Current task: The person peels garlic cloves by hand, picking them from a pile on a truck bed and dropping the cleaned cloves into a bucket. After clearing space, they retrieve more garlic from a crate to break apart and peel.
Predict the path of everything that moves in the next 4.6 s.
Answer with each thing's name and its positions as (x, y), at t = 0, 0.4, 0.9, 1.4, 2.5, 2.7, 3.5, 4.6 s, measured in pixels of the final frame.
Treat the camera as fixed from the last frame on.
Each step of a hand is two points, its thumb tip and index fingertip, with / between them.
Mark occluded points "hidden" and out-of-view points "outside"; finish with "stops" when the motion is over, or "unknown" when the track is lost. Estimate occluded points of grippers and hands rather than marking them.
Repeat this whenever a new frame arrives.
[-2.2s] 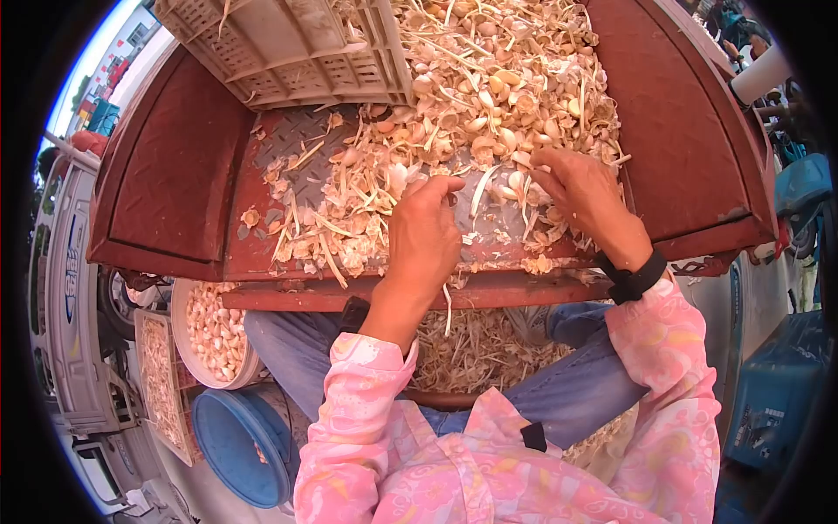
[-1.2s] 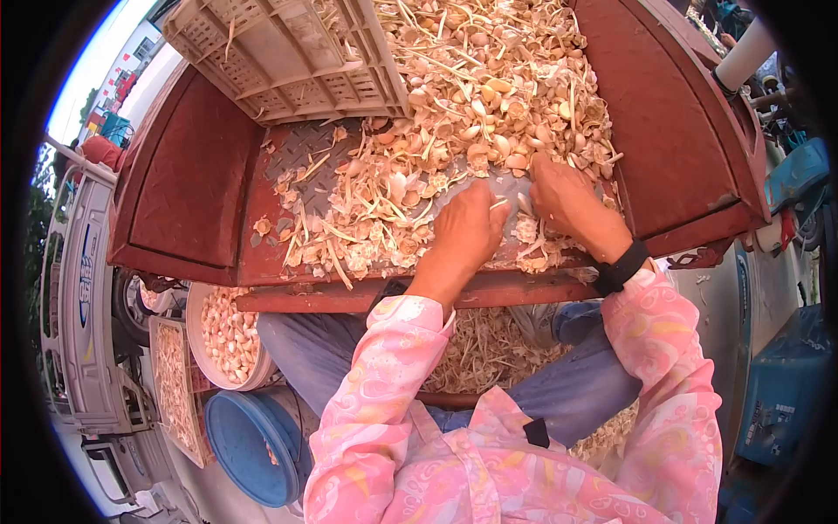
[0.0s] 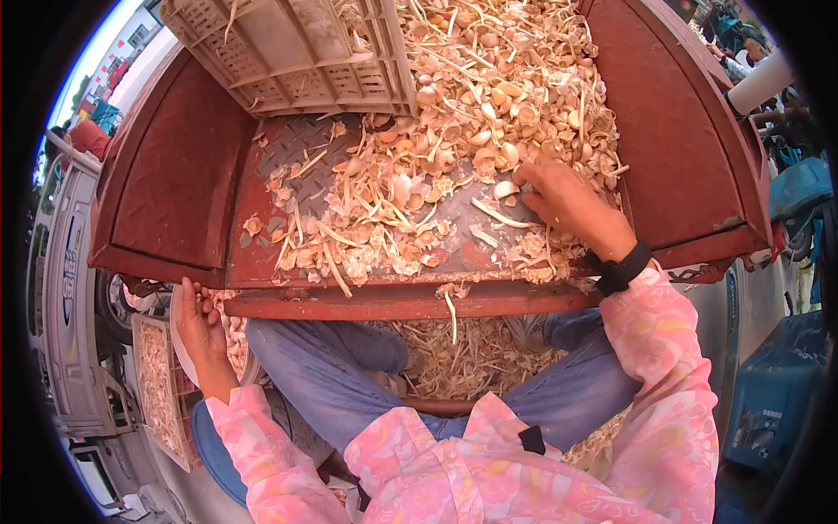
plump white garlic clove: (505, 190) (489, 189) (474, 206) (455, 226) (200, 328) hidden hidden hidden
left hand: (189, 280)/(196, 279) (209, 320)/(202, 319) (486, 209)/(511, 190) (478, 231)/(457, 190) (206, 329)/(182, 314) (224, 311)/(211, 295) outside (240, 313)/(238, 309)
right hand: (530, 193)/(528, 185) (517, 201)/(514, 184) (556, 163)/(537, 151) (532, 180)/(534, 181) (493, 207)/(493, 194) (478, 228)/(476, 219) (500, 203)/(487, 172) (449, 249)/(447, 242)

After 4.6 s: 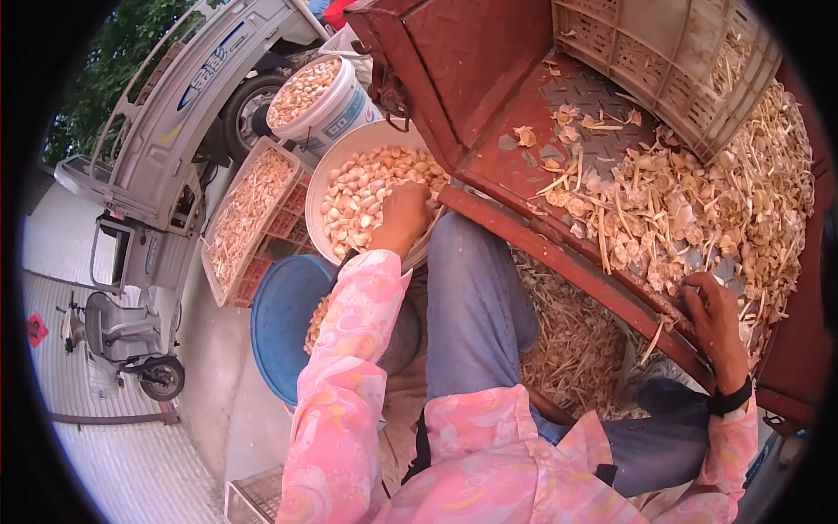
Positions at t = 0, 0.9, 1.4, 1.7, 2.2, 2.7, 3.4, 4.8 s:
yellowish garlic clove: hidden hidden hidden hidden (752, 258) (739, 259) (717, 261) (699, 256)
left hand: (425, 202)/(424, 197) (426, 199)/(422, 192) (402, 203)/(413, 189) (386, 210)/(387, 192) (731, 262)/(729, 251) (707, 250)/(713, 251) (712, 253)/(715, 248) (692, 247)/(694, 245)
right hand: (691, 292)/(692, 285) (692, 293)/(693, 285) (728, 251)/(735, 227) (754, 245)/(744, 242) (759, 257)/(751, 238) (753, 253)/(750, 237) (723, 269)/(724, 259) (714, 282)/(715, 272)

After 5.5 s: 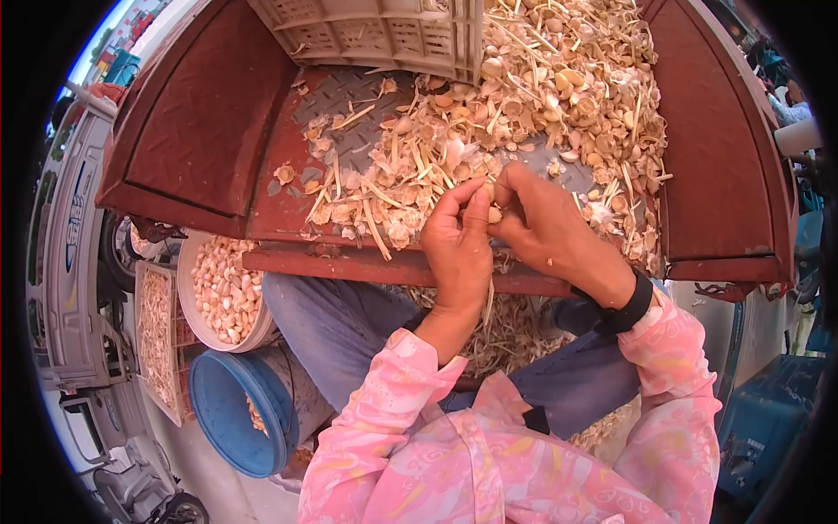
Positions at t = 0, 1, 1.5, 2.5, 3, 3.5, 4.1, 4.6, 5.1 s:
yellowish garlic clove: (488, 191) (516, 240) (451, 243) hidden hidden hidden hidden hidden hidden
tan garlic clove: hidden hidden hidden hidden (507, 222) (501, 244) hidden hidden hidden
left hand: (481, 191)/(482, 181) (507, 244)/(507, 233) (444, 202)/(461, 211) (233, 405)/(233, 403) (515, 242)/(501, 197) (503, 248)/(507, 229) (214, 289)/(207, 281) (519, 218)/(518, 196) (586, 470)/(629, 452)
right hand: (502, 208)/(505, 194) (524, 232)/(525, 234) (511, 179)/(509, 167) (562, 177)/(551, 167) (529, 218)/(534, 206) (518, 246)/(525, 239) (529, 186)/(535, 175) (529, 225)/(527, 204) (567, 173)/(565, 160)

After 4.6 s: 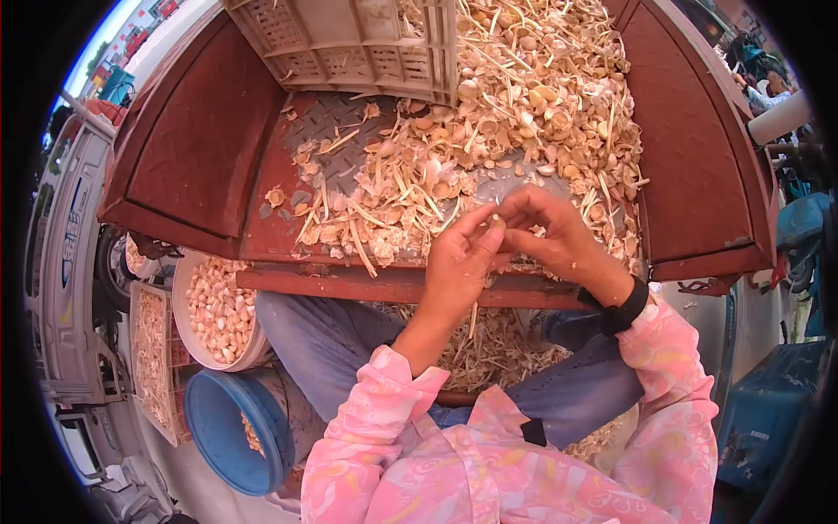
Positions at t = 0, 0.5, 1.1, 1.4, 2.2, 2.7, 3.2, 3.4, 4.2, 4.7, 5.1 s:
small garlic clove: hidden hidden (540, 192) (536, 195) (517, 265) hidden hidden hidden hidden (476, 261) (488, 245)
cream garlic clove: hidden hidden hidden hidden hidden hidden hidden hidden hidden (492, 245) (499, 226)
left hand: (496, 231)/(495, 210) (567, 461)/(606, 438) outside outside (513, 254)/(521, 251) (540, 225)/(542, 213) (550, 212)/(559, 213) (520, 199)/(522, 193) (500, 227)/(503, 225) (480, 227)/(491, 227) (481, 207)/(500, 218)
right hand: (506, 237)/(503, 218) (543, 186)/(541, 173) (551, 191)/(546, 192) (542, 192)/(538, 195) (529, 272)/(533, 263) (583, 205)/(588, 203) (579, 172)/(581, 163) (575, 181)/(573, 175) (525, 246)/(533, 236) (538, 165)/(537, 154) (536, 146)/(535, 138)

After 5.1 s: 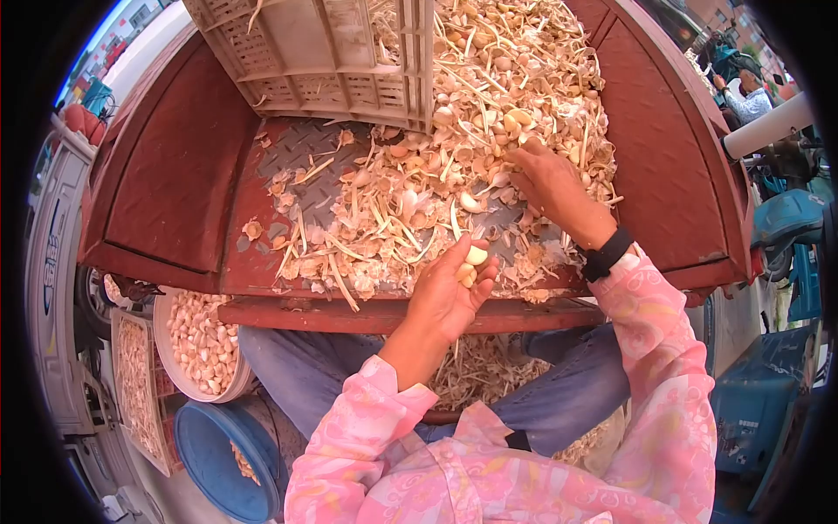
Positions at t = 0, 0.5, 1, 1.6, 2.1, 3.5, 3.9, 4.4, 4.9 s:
cream garlic clove: (477, 255) (481, 279) (462, 292) (471, 285) (475, 320) (477, 260) (475, 327) (483, 344) (479, 366)
pointed yellow garlic clove: hidden hidden hidden hidden hidden (504, 223) (496, 289) (511, 327) (506, 349)
left hand: (458, 238)/(477, 247) (480, 246)/(489, 247) (458, 260)/(466, 260) (499, 281)/(493, 263) (476, 290)/(490, 279) (479, 220)/(488, 222) (484, 288)/(492, 281) (510, 333)/(509, 321) (507, 356)/(505, 345)
right hand: (511, 173)/(510, 164) (493, 258)/(493, 253) (509, 197)/(505, 189) (494, 265)/(494, 262) (556, 209)/(557, 200) (517, 226)/(513, 218) (507, 286)/(501, 283) (524, 327)/(519, 326) (517, 348)/(514, 347)

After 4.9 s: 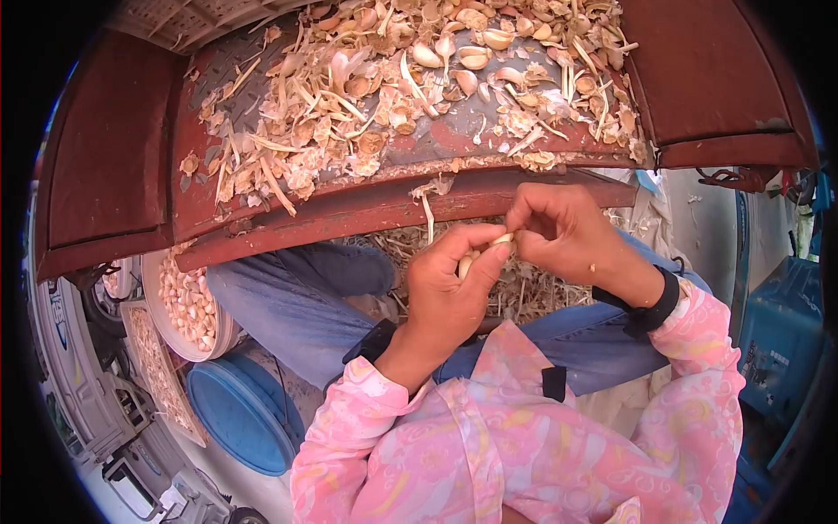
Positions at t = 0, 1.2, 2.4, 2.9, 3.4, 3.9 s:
pale garlic clove: hidden hidden (472, 53) (416, 141) (439, 145) hidden
plump yellowish garlic clove: hidden hidden hidden hidden (469, 41) (431, 145)
left hand: (503, 249)/(500, 233) (211, 403)/(214, 405) (431, 108)/(456, 105) (391, 100)/(426, 90) (418, 104)/(441, 91) (421, 112)/(430, 109)
right hand: (519, 237)/(514, 236) (507, 264)/(500, 259) (526, 48)/(529, 40) outside (494, 52)/(493, 40) (496, 21)/(496, 12)

